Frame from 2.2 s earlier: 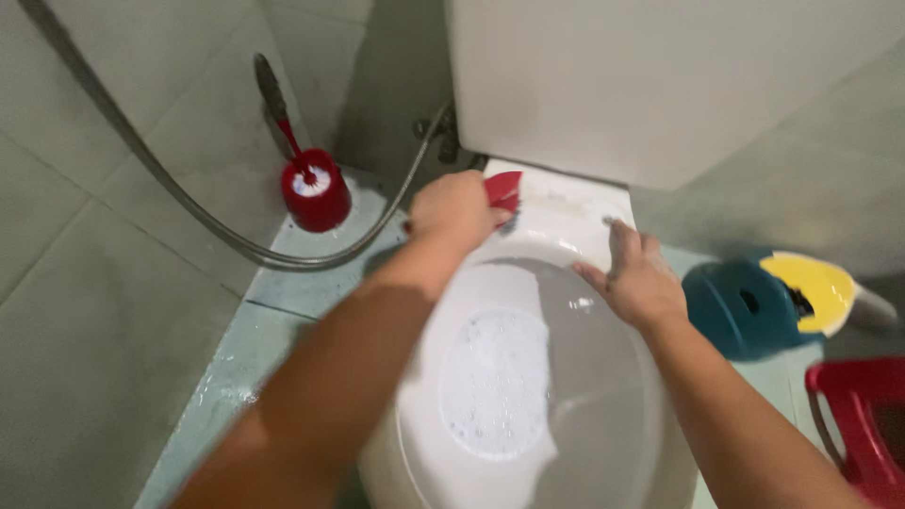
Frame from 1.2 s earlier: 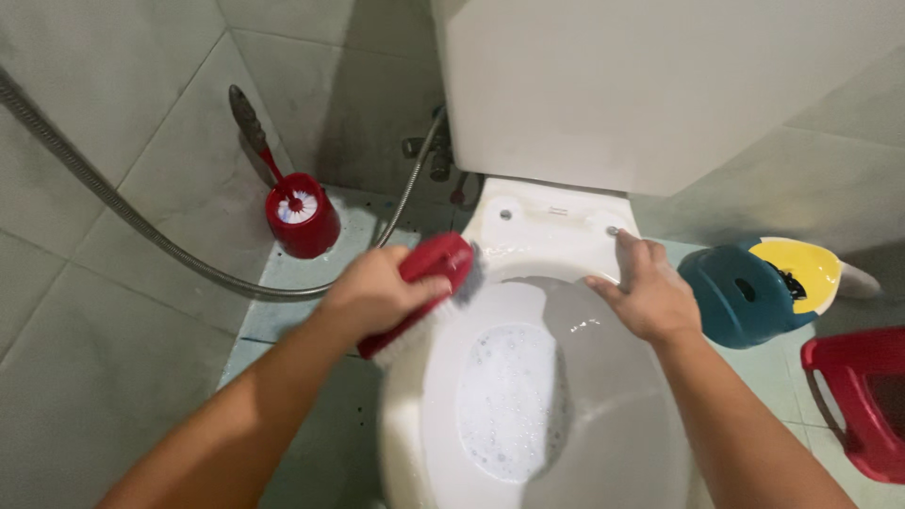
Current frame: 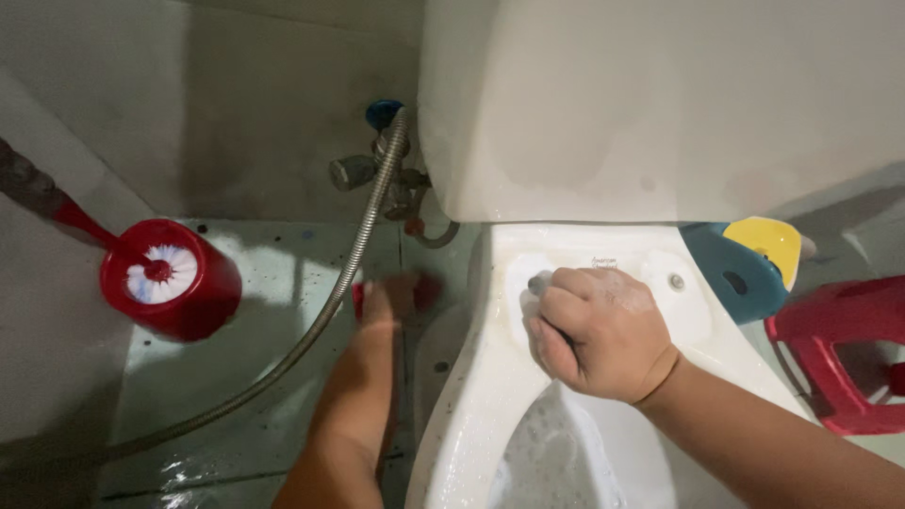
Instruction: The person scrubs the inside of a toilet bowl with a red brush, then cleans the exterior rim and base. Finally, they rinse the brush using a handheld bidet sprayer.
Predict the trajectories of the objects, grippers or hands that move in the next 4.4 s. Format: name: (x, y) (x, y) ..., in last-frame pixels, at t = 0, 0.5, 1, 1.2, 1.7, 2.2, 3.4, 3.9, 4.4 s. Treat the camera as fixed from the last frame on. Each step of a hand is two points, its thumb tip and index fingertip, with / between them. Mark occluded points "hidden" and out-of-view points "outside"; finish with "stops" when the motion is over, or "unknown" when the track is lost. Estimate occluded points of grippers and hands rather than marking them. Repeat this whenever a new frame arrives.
red hand scrub brush: (402, 294) outside (360, 297) (366, 283) (301, 319) outside outside hidden hidden
left hand: (403, 288)/(409, 278) outside (369, 309)/(348, 298) (374, 270)/(346, 268) (299, 295)/(298, 296) outside outside unknown
right hand: (537, 318)/(546, 314) (528, 305)/(537, 299) (525, 311)/(534, 304) (522, 318)/(532, 314) (519, 317)/(527, 313) (534, 282)/(539, 276) (733, 410)/(684, 298) unknown

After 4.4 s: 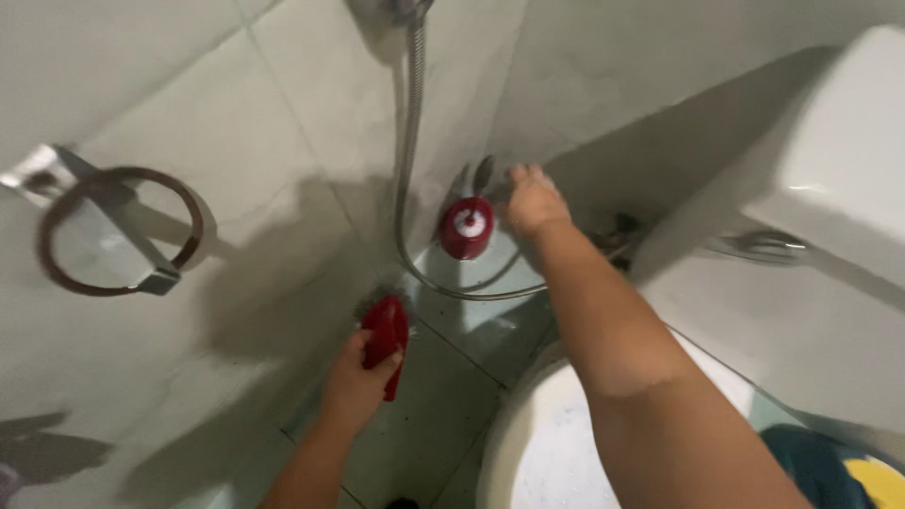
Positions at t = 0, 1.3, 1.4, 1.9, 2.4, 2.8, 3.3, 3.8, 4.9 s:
red hand scrub brush: (385, 344) (347, 320) (345, 318) (353, 334) (353, 330) (341, 335) (321, 363) (287, 392) (319, 429)
toilet brush in red holder: (468, 225) (422, 198) (402, 216) (376, 214) (376, 214) (387, 230) (372, 329) (400, 367) (400, 367)
left hand: (399, 349)/(372, 327) (356, 329)/(339, 320) (355, 325)/(339, 316) (359, 334)/(340, 328) (362, 332)/(343, 326) (351, 335)/(329, 333) (334, 355)/(319, 356) (306, 397)/(281, 389) (335, 422)/(306, 407)
right hand: (504, 207)/(515, 169) (418, 165)/(422, 149) (397, 172)/(396, 156) (389, 200)/(397, 198) (373, 164)/(399, 157) (399, 225)/(402, 222) (360, 348)/(363, 336) outside outside

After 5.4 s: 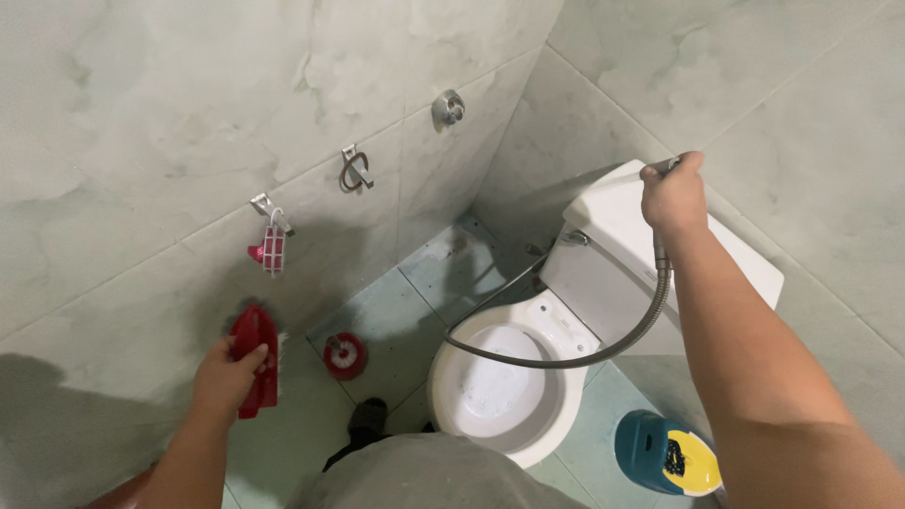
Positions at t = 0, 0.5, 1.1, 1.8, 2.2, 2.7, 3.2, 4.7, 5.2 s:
red hand scrub brush: (256, 356) (259, 359) (273, 337) (276, 335) (284, 330) (286, 330) (288, 318) (365, 241) (358, 236)
chrome bidet sprayer with hose: (665, 188) (663, 193) (616, 161) (588, 158) (610, 169) (635, 178) (638, 179) (598, 204) (589, 207)
left hand: (264, 350)/(251, 343) (265, 350)/(249, 341) (282, 332)/(268, 321) (287, 332)/(272, 320) (294, 326)/(274, 314) (297, 327)/(280, 314) (299, 316)/(286, 304) (377, 247)/(364, 228) (368, 244)/(354, 223)
right hand: (649, 170)/(685, 162) (649, 177)/(683, 168) (596, 152)/(624, 141) (566, 151)/(594, 136) (587, 157)/(614, 149) (618, 161)/(649, 151) (621, 162)/(652, 153) (583, 192)/(605, 187) (575, 193)/(599, 187)

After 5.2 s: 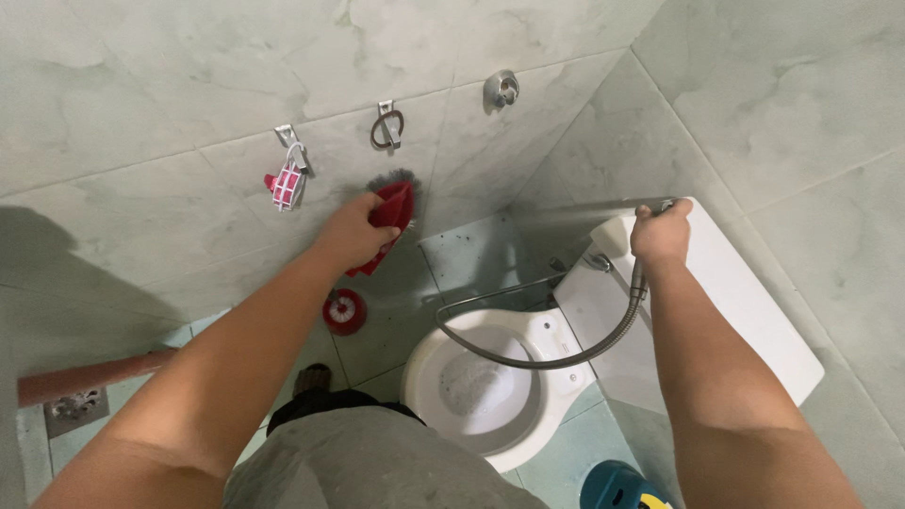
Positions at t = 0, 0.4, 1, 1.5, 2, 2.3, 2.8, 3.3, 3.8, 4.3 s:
red hand scrub brush: (385, 222) (374, 219) (370, 218) (371, 222) (374, 219) (377, 219) (371, 224) (354, 229) (358, 231) (361, 249)
chrome bidet sprayer with hose: (655, 229) (656, 244) (655, 243) (648, 239) (623, 243) (606, 241) (605, 239) (622, 244) (623, 241) (621, 235)
left hand: (394, 233)/(382, 206) (384, 229)/(371, 202) (378, 228)/(367, 202) (379, 232)/(369, 207) (383, 231)/(372, 204) (384, 233)/(374, 206) (379, 237)/(368, 208) (362, 240)/(350, 213) (367, 242)/(355, 215) (369, 257)/(361, 233)
right hand: (642, 211)/(672, 207) (645, 225)/(671, 225) (643, 224)/(669, 225) (641, 219)/(669, 221) (612, 223)/(640, 223) (590, 221)/(619, 220) (586, 221)/(614, 217) (613, 227)/(639, 225) (618, 220)/(641, 218) (615, 216)/(641, 214)

